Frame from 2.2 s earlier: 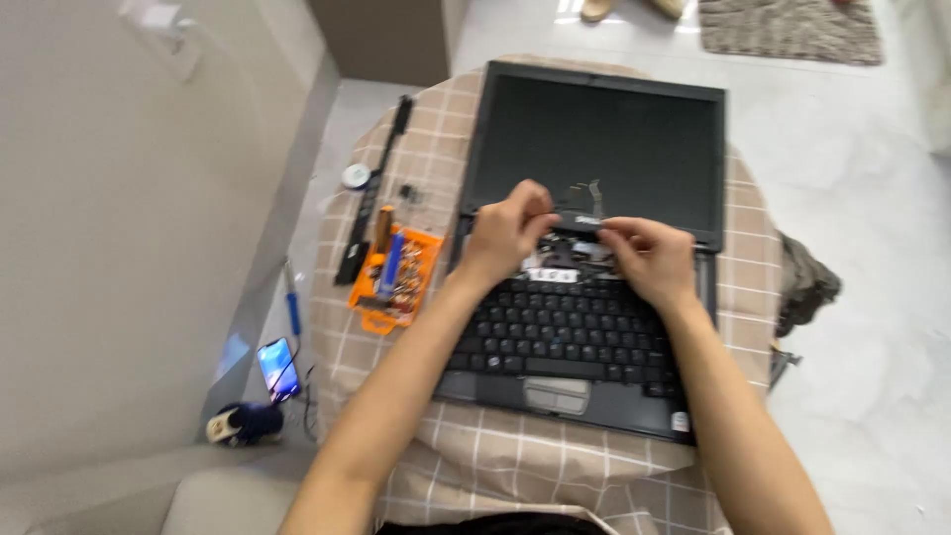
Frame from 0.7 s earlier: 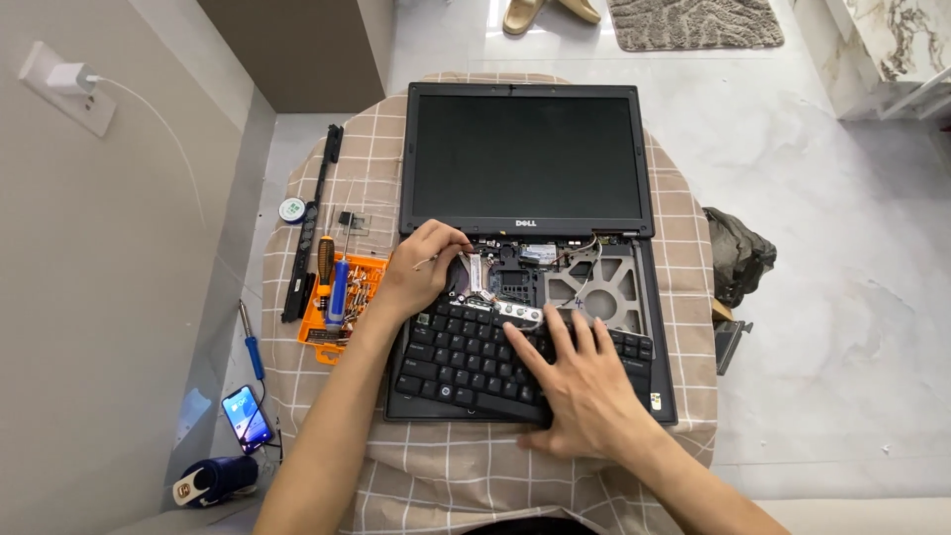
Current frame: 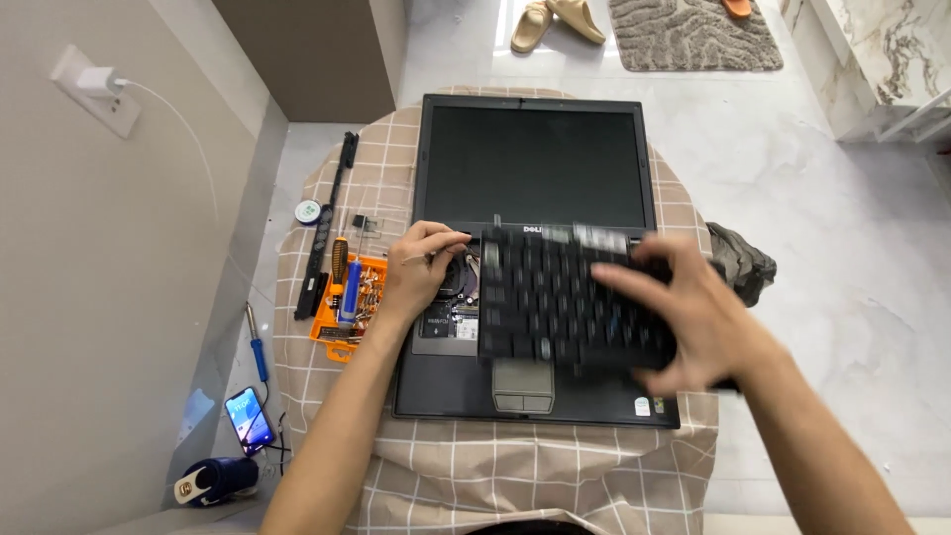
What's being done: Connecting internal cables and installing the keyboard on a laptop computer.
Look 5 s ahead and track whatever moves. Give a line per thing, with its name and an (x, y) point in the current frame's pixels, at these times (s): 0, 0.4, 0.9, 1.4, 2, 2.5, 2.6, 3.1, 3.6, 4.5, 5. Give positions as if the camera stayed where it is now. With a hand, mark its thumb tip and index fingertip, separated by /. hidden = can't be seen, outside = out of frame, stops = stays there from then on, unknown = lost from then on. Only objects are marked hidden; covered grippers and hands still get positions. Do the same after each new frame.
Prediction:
black laptop keyboard: (597, 302) (550, 178) (564, 180) stops
thin black cable: (443, 253) (450, 240) (435, 246) (467, 273) (463, 283) (465, 283) (464, 279) (461, 283) (460, 284) (460, 289) (456, 292)
left hand: (459, 247)/(466, 238) (459, 244)/(461, 236) (430, 253)/(435, 246) (455, 281)/(466, 274) (458, 295)/(470, 291) (451, 302)/(463, 292) (445, 298)/(461, 289) (439, 303)/(454, 303) (448, 307)/(453, 301) (445, 311)/(456, 302) (436, 302)/(441, 299)
right hand: (642, 376)/(600, 269) (573, 229)/(541, 157) (517, 267)/(501, 238) (496, 300)/(491, 294) (478, 289)/(460, 262) (479, 299)/(467, 260) (478, 299)/(466, 271) (472, 306)/(467, 282) (467, 308)/(472, 277) (465, 287)/(475, 277) (465, 289)/(473, 277)

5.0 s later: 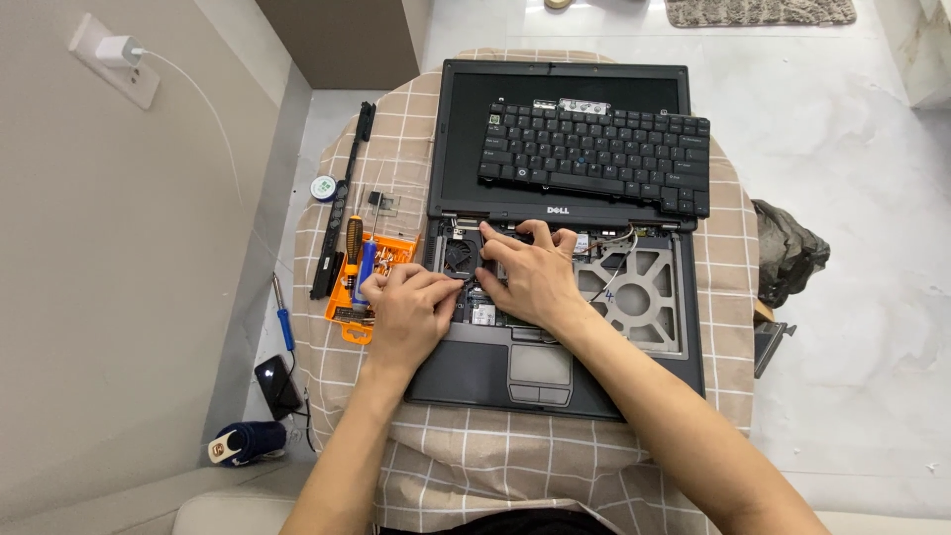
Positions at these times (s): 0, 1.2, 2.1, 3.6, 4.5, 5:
left hand: (451, 286)/(456, 283) (453, 292)/(453, 298) (449, 297)/(459, 300) (459, 314)/(453, 311) stops
right hand: (482, 273)/(491, 260) (485, 277)/(491, 271) (493, 305)/(479, 290) (490, 305)/(480, 280) (493, 304)/(479, 280) (493, 309)/(488, 283)

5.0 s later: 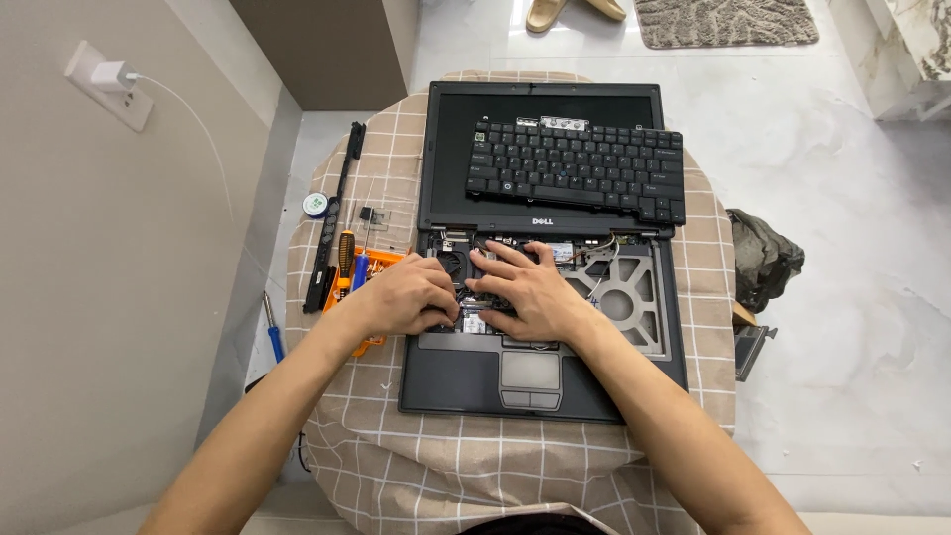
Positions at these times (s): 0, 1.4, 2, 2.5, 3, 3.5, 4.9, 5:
left hand: (448, 323)/(442, 321) (459, 302)/(462, 289) (460, 300)/(467, 288) (450, 296)/(465, 287) (454, 308)/(459, 292) (450, 311)/(453, 291) (452, 300)/(459, 304) (450, 300)/(455, 305)
right hand: (481, 316)/(476, 291) (473, 316)/(479, 277) (475, 311)/(470, 259) (469, 287)/(466, 258) (478, 303)/(467, 257) stops

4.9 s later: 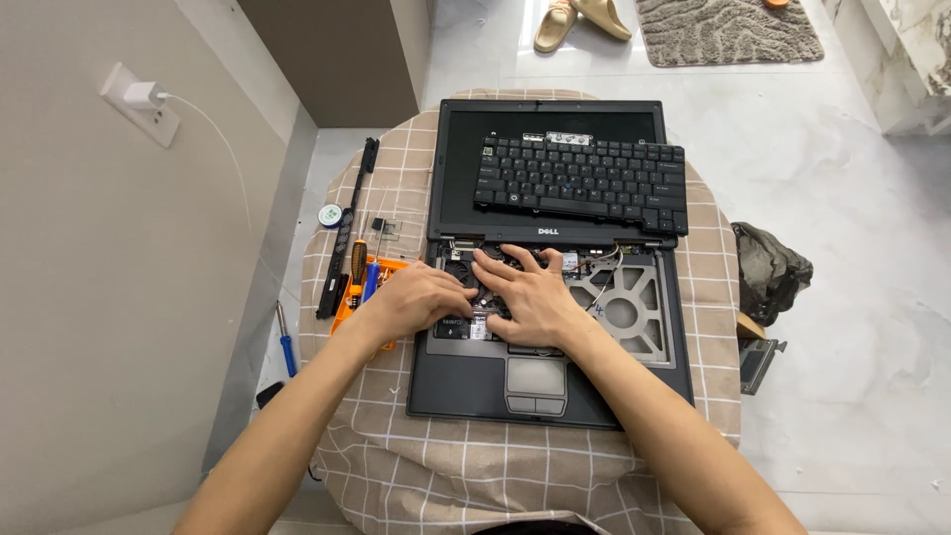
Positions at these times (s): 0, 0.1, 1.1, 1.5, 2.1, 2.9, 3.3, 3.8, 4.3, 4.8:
left hand: (462, 308)/(469, 312) (461, 308)/(466, 313) (452, 322)/(457, 320) (448, 311)/(452, 311) (448, 296)/(450, 298) (440, 299)/(444, 294) (440, 305)/(448, 305) (441, 291)/(458, 282) (454, 298)/(461, 288) (443, 321)/(444, 310)
right hand: (496, 319)/(474, 265) (492, 314)/(474, 265) (479, 296)/(474, 266) (482, 303)/(475, 270) (480, 300)/(473, 269) (464, 295)/(470, 271) (466, 296)/(468, 279) (475, 297)/(477, 288) (471, 288)/(472, 285) (469, 295)/(471, 279)

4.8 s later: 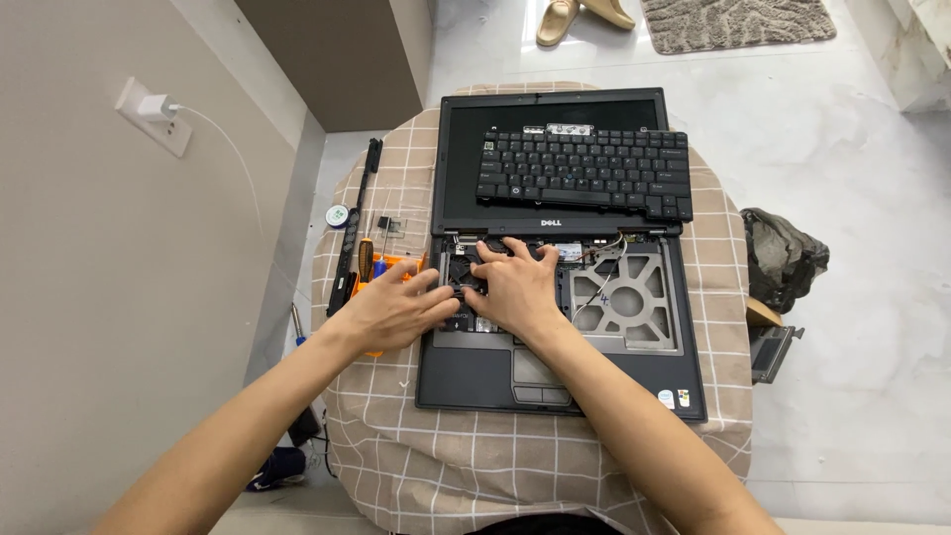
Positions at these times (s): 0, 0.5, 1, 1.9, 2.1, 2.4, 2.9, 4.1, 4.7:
left hand: (443, 312)/(444, 301) (444, 308)/(461, 304) (472, 301)/(477, 306) (449, 310)/(448, 306) (444, 297)/(445, 297) (440, 298)/(441, 295) (445, 290)/(446, 293) (478, 330)/(445, 294) (482, 330)/(451, 293)
right hand: (469, 287)/(471, 271) (475, 282)/(471, 274) (495, 284)/(475, 274) (467, 294)/(470, 273) (468, 294)/(469, 273) (471, 278)/(471, 276) (467, 293)/(467, 276) (470, 327)/(467, 281) (477, 322)/(474, 278)

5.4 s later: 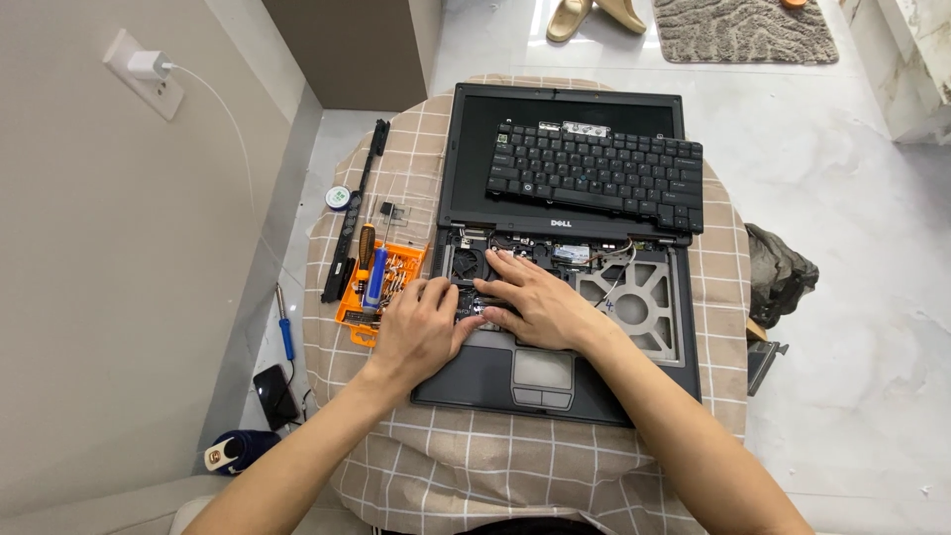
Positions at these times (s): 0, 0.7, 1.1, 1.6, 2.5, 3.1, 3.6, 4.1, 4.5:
white and gray antenna wires: (618, 275) (618, 275) (618, 275) (618, 275) (611, 303) (559, 281) (553, 280) (550, 275) (549, 272)
left hand: (479, 315)/(453, 286) (466, 319)/(446, 299) (447, 302)/(449, 283) (451, 299)/(464, 281) (571, 334)/(575, 317) (537, 293)/(542, 289) (520, 283)/(533, 282) (522, 293)/(526, 289) (519, 289)/(524, 279)
right hand: (484, 314)/(476, 288) (467, 324)/(461, 292) (459, 322)/(459, 284) (469, 323)/(483, 277) (627, 300)/(624, 299) (576, 281)/(570, 278) (580, 274)/(574, 275) (576, 267)/(564, 271) (574, 278)/(562, 274)

